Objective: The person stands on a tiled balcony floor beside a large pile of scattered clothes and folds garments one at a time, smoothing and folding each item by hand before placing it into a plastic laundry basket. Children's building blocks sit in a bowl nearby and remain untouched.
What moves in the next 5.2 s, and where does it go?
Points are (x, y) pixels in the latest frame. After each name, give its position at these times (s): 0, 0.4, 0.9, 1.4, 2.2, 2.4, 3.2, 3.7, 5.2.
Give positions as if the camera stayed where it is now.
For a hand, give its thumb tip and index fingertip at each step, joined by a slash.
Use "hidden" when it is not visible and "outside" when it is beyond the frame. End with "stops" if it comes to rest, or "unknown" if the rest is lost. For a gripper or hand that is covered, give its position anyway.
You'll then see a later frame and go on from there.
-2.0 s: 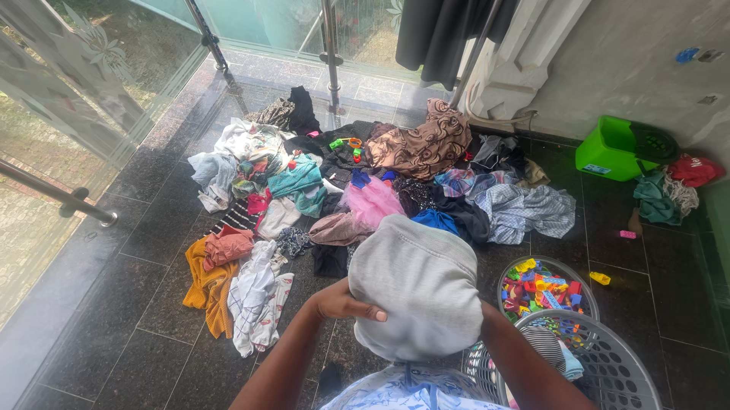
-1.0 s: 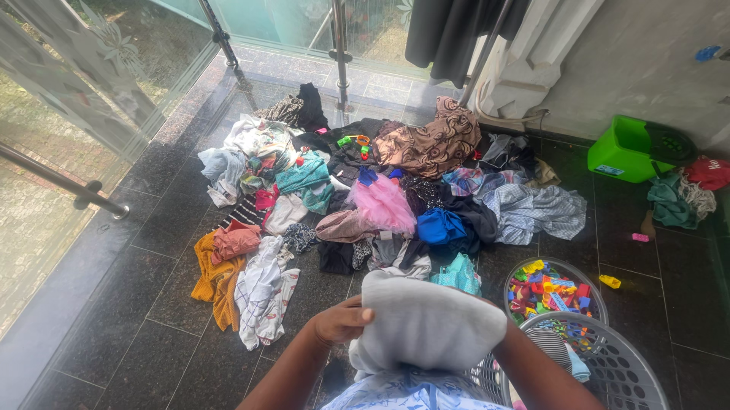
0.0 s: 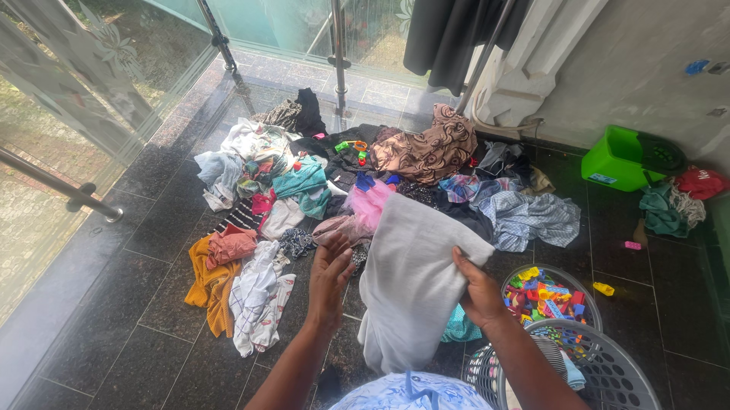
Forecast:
light grey garment: (413, 279) (396, 247) (396, 255) (396, 276) (391, 283) (390, 284) (400, 287) (410, 273) (417, 287)
left hand: (347, 250)/(341, 233) (358, 247)/(390, 243) (371, 259)/(380, 243) (347, 251)/(394, 245) (340, 259)/(391, 243) (343, 261)/(389, 245) (358, 257)/(383, 251) (354, 260)/(349, 250) (373, 263)/(346, 232)
right hand: (459, 252)/(446, 248) (427, 263)/(414, 250) (474, 242)/(430, 242) (422, 245)/(409, 248) (407, 249)/(408, 238) (378, 284)/(399, 240) (400, 276)/(396, 259) (446, 251)/(425, 252) (446, 267)/(426, 268)

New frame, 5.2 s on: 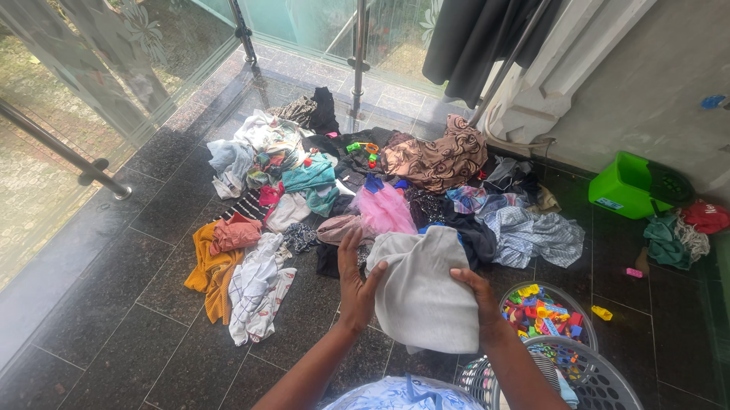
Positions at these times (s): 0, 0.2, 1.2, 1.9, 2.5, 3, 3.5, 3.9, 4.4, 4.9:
light grey garment: (424, 290) (419, 299) (409, 289) (411, 294) (409, 297) (406, 295) (390, 295) (380, 281) (389, 271) (429, 296)
left hand: (385, 262)/(360, 230) (388, 263)/(382, 258) (385, 281)/(382, 260) (376, 271)/(406, 268) (394, 273)/(402, 274) (386, 271)/(353, 256) (369, 281)/(384, 280) (357, 269)/(371, 268) (373, 276)/(373, 265) (393, 297)/(393, 270)
right hand: (455, 273)/(434, 273) (441, 280)/(423, 277) (411, 282)/(417, 255) (418, 276)/(396, 275) (449, 270)/(402, 269) (426, 291)/(405, 288) (410, 284)/(399, 288) (424, 259)/(405, 264) (426, 275)/(419, 266) (459, 291)/(453, 279)

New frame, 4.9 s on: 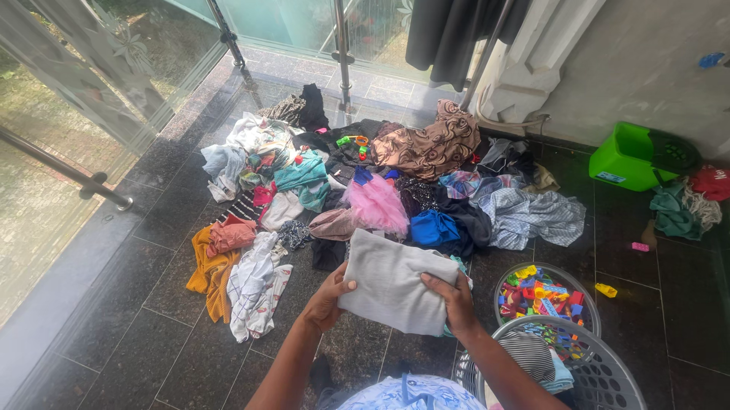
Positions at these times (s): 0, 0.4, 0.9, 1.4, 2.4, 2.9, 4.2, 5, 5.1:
light grey garment: (397, 282) (402, 302) (372, 362) outside outside outside outside outside outside
left hand: (356, 285)/(364, 259) (379, 311)/(380, 286) (345, 385)/(354, 332) outside/(387, 375) outside outside outside outside outside/(487, 399)
right hand: (427, 276)/(423, 265) (474, 274)/(430, 274) (447, 360)/(397, 346) outside outside outside outside outside outside/(493, 395)

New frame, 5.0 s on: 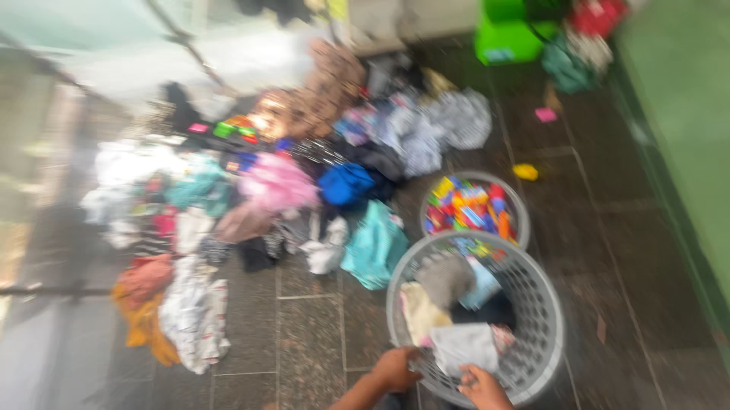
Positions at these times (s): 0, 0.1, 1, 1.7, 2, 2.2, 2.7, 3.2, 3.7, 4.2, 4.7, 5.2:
black garment with black-and-white patterned part: (275, 243) (275, 243) (275, 243) (275, 243) (275, 243) (275, 243) (275, 243) (302, 250) (195, 210) (171, 221) (153, 253) (181, 264)
left hand: (419, 378)/(419, 355) (399, 372)/(396, 350) outside/(265, 397) (187, 352)/(190, 336) (218, 285)/(220, 278) (238, 253)/(237, 249) (252, 239)/(251, 236) (251, 245)/(254, 241) (188, 236)/(210, 238) (170, 258)/(180, 237) (131, 232)/(156, 217) (223, 265)/(213, 246)
right hand: (449, 381)/(450, 357) (412, 364)/(407, 343) (326, 368)/(322, 356) (273, 307)/(275, 301) (275, 255)/(277, 252) (282, 244)/(284, 242) (299, 251)/(301, 246) (296, 261)/(301, 260) (188, 218)/(182, 225) (189, 195)/(179, 209) (162, 263)/(168, 251) (167, 282)/(164, 244)

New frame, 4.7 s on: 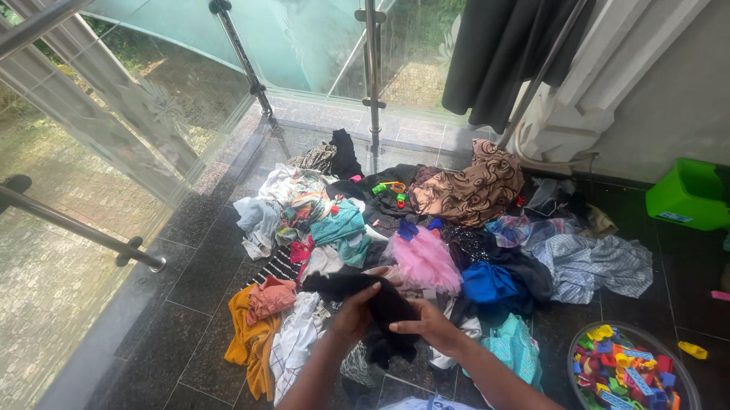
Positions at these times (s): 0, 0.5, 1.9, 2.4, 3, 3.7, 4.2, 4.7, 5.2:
black garment with black-and-white patterned part: (376, 310) (429, 337) (396, 350) (415, 330) (414, 313) (410, 331) (417, 325) (418, 333) (409, 349)
left hand: (375, 287)/(384, 272) (457, 346)/(452, 323) (394, 321)/(400, 312) (327, 325)/(327, 318) (309, 303)/(315, 295) (292, 305)/(301, 297) (291, 295)/(302, 297) (420, 316)/(424, 306) (420, 329)/(424, 320)
right hand: (394, 327)/(387, 311) (445, 367)/(450, 323) (423, 329)/(415, 323) (522, 289)/(517, 286) (527, 285)/(518, 285) (532, 288)/(528, 283) (544, 273)/(543, 270) (432, 302)/(430, 296) (438, 318)/(441, 307)

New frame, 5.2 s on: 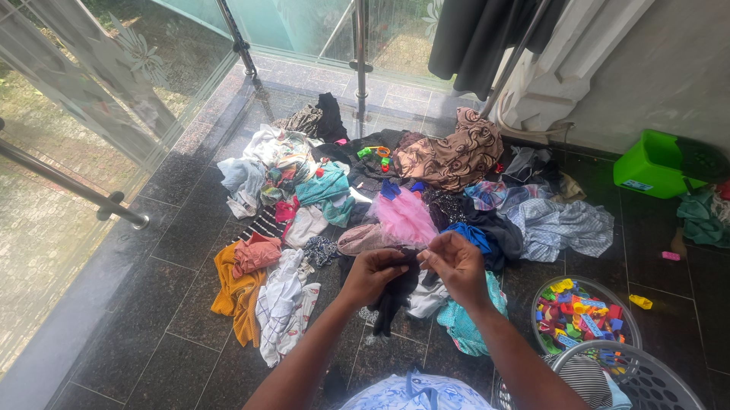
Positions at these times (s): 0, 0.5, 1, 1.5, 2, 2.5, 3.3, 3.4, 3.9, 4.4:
black garment with black-and-white patterned part: (395, 290) (402, 286) (405, 271) (404, 268) (401, 251) (373, 255) (338, 269) (358, 269) (410, 254) (489, 318)
left hand: (406, 271)/(410, 263) (383, 261)/(391, 255) (363, 251)/(366, 241) (413, 247)/(408, 225) (404, 227)/(405, 215) (342, 214)/(351, 196) (294, 230)/(301, 221) (332, 247)/(336, 236) (396, 224)/(410, 200) (438, 304)/(456, 291)
right hand: (423, 255)/(426, 247) (430, 281)/(431, 266) (443, 268)/(448, 261) (414, 235)/(409, 222) (458, 237)/(452, 225) (408, 283)/(391, 268) (392, 267)/(388, 259) (399, 249)/(393, 241) (429, 266)/(413, 260) (417, 272)/(403, 262)

